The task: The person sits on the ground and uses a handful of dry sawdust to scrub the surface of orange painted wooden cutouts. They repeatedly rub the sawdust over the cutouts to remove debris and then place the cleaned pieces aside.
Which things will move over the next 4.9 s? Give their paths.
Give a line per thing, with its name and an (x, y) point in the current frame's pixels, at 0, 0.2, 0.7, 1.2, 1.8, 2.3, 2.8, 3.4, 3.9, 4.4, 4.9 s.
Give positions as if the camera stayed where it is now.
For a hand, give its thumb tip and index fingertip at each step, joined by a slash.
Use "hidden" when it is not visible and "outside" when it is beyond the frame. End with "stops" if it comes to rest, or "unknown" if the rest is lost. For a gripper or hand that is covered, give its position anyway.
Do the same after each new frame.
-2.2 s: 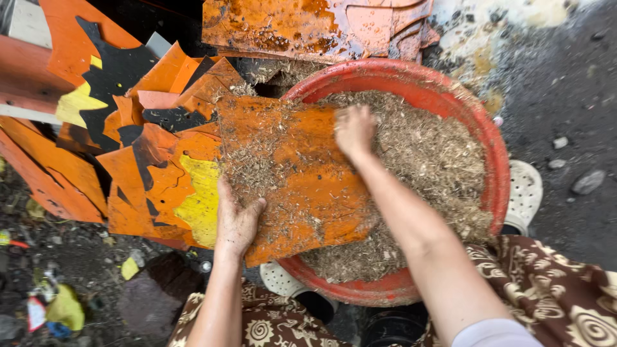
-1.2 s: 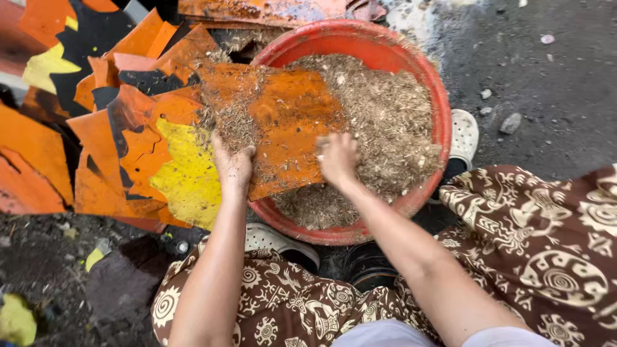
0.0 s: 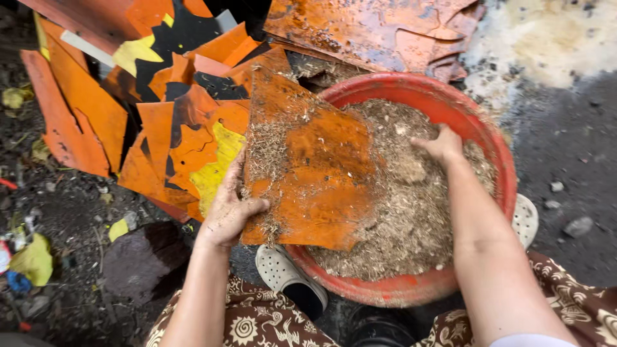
orange cutout panel with straight edges: (307, 166) (318, 156) (314, 160) (329, 193) (353, 200) (355, 165) (354, 162) (365, 191) (351, 201) (345, 206) (344, 199)
handful of sawdust: (409, 155) (416, 142) (333, 164) (321, 159) (373, 49) (338, 109) (369, 83) (378, 63) (360, 103) (385, 126) (395, 113)
left hand: (267, 204)/(248, 147) (274, 196)/(259, 142) (285, 204)/(268, 150) (294, 234)/(288, 179) (312, 251)/(311, 199) (308, 222)/(299, 169) (314, 215)/(309, 165) (319, 245)/(319, 192) (332, 195)/(318, 155) (320, 193)/(303, 177) (317, 187)/(301, 174)
right hand: (410, 137)/(433, 115) (397, 148)/(424, 122) (329, 185)/(341, 151) (315, 170)/(330, 121) (368, 59)/(362, 39) (334, 116)/(357, 86) (380, 84)/(378, 63) (395, 58)/(373, 76) (375, 74)/(347, 91) (386, 90)/(364, 93) (414, 89)/(408, 74)

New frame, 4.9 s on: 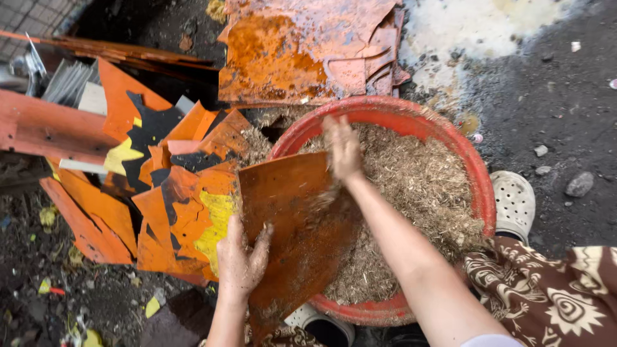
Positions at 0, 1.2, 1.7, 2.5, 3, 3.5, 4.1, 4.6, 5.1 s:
orange cutout panel with straight edges: (294, 231) (277, 211) (269, 207) (274, 193) (281, 191) (299, 219) (289, 217) (276, 223) (283, 203)
handful of sawdust: (333, 145) (312, 170) (316, 234) (293, 244) (296, 257) (268, 236) (290, 181) (300, 199) (333, 180)
left hand: (268, 227)/(250, 220) (254, 246)/(237, 223) (233, 234)/(240, 211) (251, 207)/(255, 192) (252, 211)/(258, 198) (264, 246)/(269, 223) (266, 266)/(243, 224) (259, 265)/(228, 238) (260, 257)/(237, 211)
right hand: (338, 122)/(334, 111) (315, 157)/(317, 141) (316, 238)/(314, 219) (282, 255)/(286, 238) (295, 273)/(298, 269) (275, 234)/(271, 203) (302, 179)/(295, 161) (299, 196)/(294, 189) (319, 188)/(337, 175)

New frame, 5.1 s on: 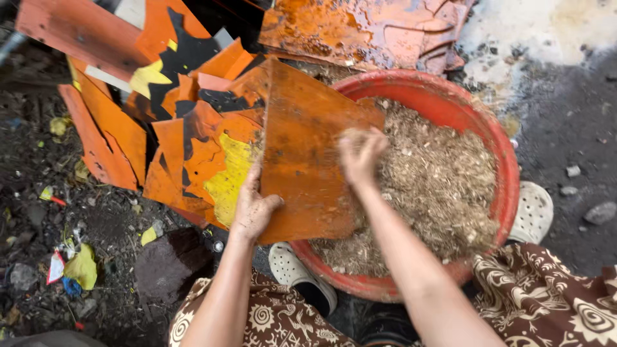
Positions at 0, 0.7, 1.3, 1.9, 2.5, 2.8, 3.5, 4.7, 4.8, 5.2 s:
orange cutout panel with straight edges: (308, 154) (326, 167) (307, 159) (297, 169) (264, 184) (268, 173) (278, 174) (274, 161) (275, 159) (271, 164)
handful of sawdust: (357, 143) (286, 106) (316, 101) (350, 155) (351, 138) (351, 131) (319, 166) (330, 181) (338, 163) (360, 145)
left hand: (279, 201)/(262, 154) (293, 216)/(286, 170) (283, 197)/(263, 154) (268, 192)/(251, 173) (238, 217)/(217, 200) (250, 208)/(229, 193) (268, 209)/(247, 194) (266, 204)/(246, 195) (266, 199)/(248, 190) (250, 203)/(234, 190)
right hand: (342, 148)/(362, 139) (283, 116)/(280, 111) (323, 100)/(322, 87) (346, 158)/(341, 156) (370, 131)/(388, 96) (348, 139)/(351, 120) (313, 170)/(316, 154) (327, 187)/(329, 172) (334, 165)/(341, 151) (358, 131)/(365, 121)

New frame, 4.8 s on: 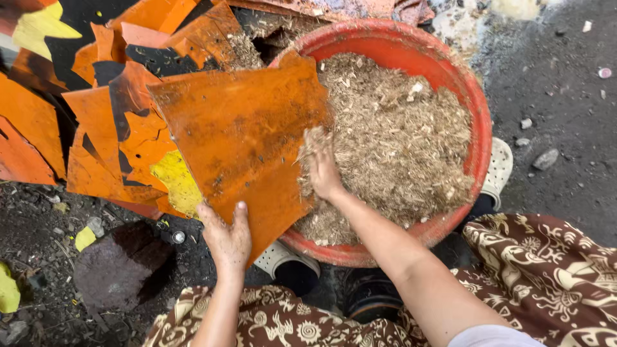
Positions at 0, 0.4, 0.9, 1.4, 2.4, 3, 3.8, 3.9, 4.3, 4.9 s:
orange cutout panel with straight edges: (246, 149) (242, 158) (215, 182) (288, 279) hidden outside hidden hidden hidden hidden
wet notched orange cutout panel: (328, 7) (328, 7) (328, 7) (328, 7) (328, 7) (328, 7) outside outside outside (319, 88)
handful of sawdust: (313, 147) (336, 124) hidden hidden hidden hidden hidden hidden hidden hidden
left hand: (239, 203)/(213, 192) (220, 213)/(196, 196) (201, 289)/(167, 276) (239, 310)/(226, 305) (193, 227)/(181, 190) (161, 206)/(159, 180) (150, 194)/(149, 170) (149, 195)/(148, 171) (141, 203)/(137, 174) (175, 193)/(163, 177)
right hand: (310, 149)/(316, 132) (335, 108)/(342, 95) (383, 140)/(387, 127) (361, 251)/(362, 219) unknown

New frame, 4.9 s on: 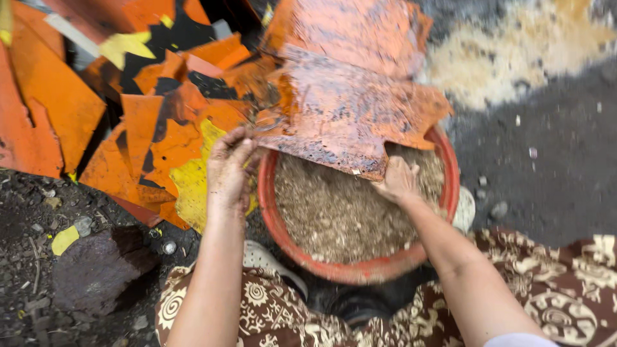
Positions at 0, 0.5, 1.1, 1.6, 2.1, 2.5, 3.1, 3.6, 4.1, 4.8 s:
wet notched orange cutout panel: (347, 114) (351, 132) (348, 131) (286, 115) (301, 162) (311, 144) (309, 143) (313, 130) (312, 119) (303, 128)
handful of sawdust: hidden hidden hidden hidden hidden (384, 174) (313, 161) (317, 137) (314, 129) (310, 139)
left hand: (249, 143)/(243, 131) (259, 183)/(249, 178) (290, 168)/(288, 162) (217, 142)/(207, 131) (240, 179)/(226, 167) (261, 173)/(249, 164) (277, 189)/(257, 154) (277, 183)/(261, 154) (277, 177)/(259, 151) (270, 181)/(252, 154)
right hand: (371, 182)/(392, 161) (401, 185)/(420, 176) (357, 240)/(363, 206) (363, 226)/(376, 199) (384, 167)/(402, 153) (373, 185)/(380, 162) (301, 168)/(308, 148) (310, 149)/(313, 128) (314, 143)/(313, 125) (307, 151)/(303, 155)

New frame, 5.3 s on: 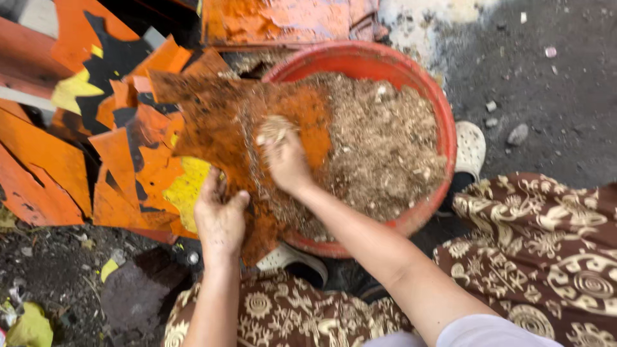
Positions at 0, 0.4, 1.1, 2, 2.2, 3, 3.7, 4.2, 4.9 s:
wet notched orange cutout panel: (246, 149) (258, 152) (249, 162) (245, 160) (255, 159) (249, 155) (255, 148) (244, 143) (262, 164)
handful of sawdust: (275, 132) (332, 158) (308, 182) (368, 142) (362, 144) (253, 126) (271, 140) (287, 152) (346, 170)
left hand: (245, 197)/(217, 169) (254, 200)/(228, 171) (239, 202)/(214, 175) (236, 206)/(209, 180) (244, 206)/(220, 179) (245, 200)/(221, 174) (247, 196)/(222, 173) (246, 197)/(217, 172) (251, 207)/(226, 182)
right hand: (276, 141)/(276, 127) (326, 157)/(323, 148) (309, 188)/(308, 171) (360, 167)/(357, 137) (348, 158)/(360, 125) (248, 134)/(244, 109) (275, 162)/(277, 139) (290, 169)/(291, 149) (336, 171)/(330, 170)

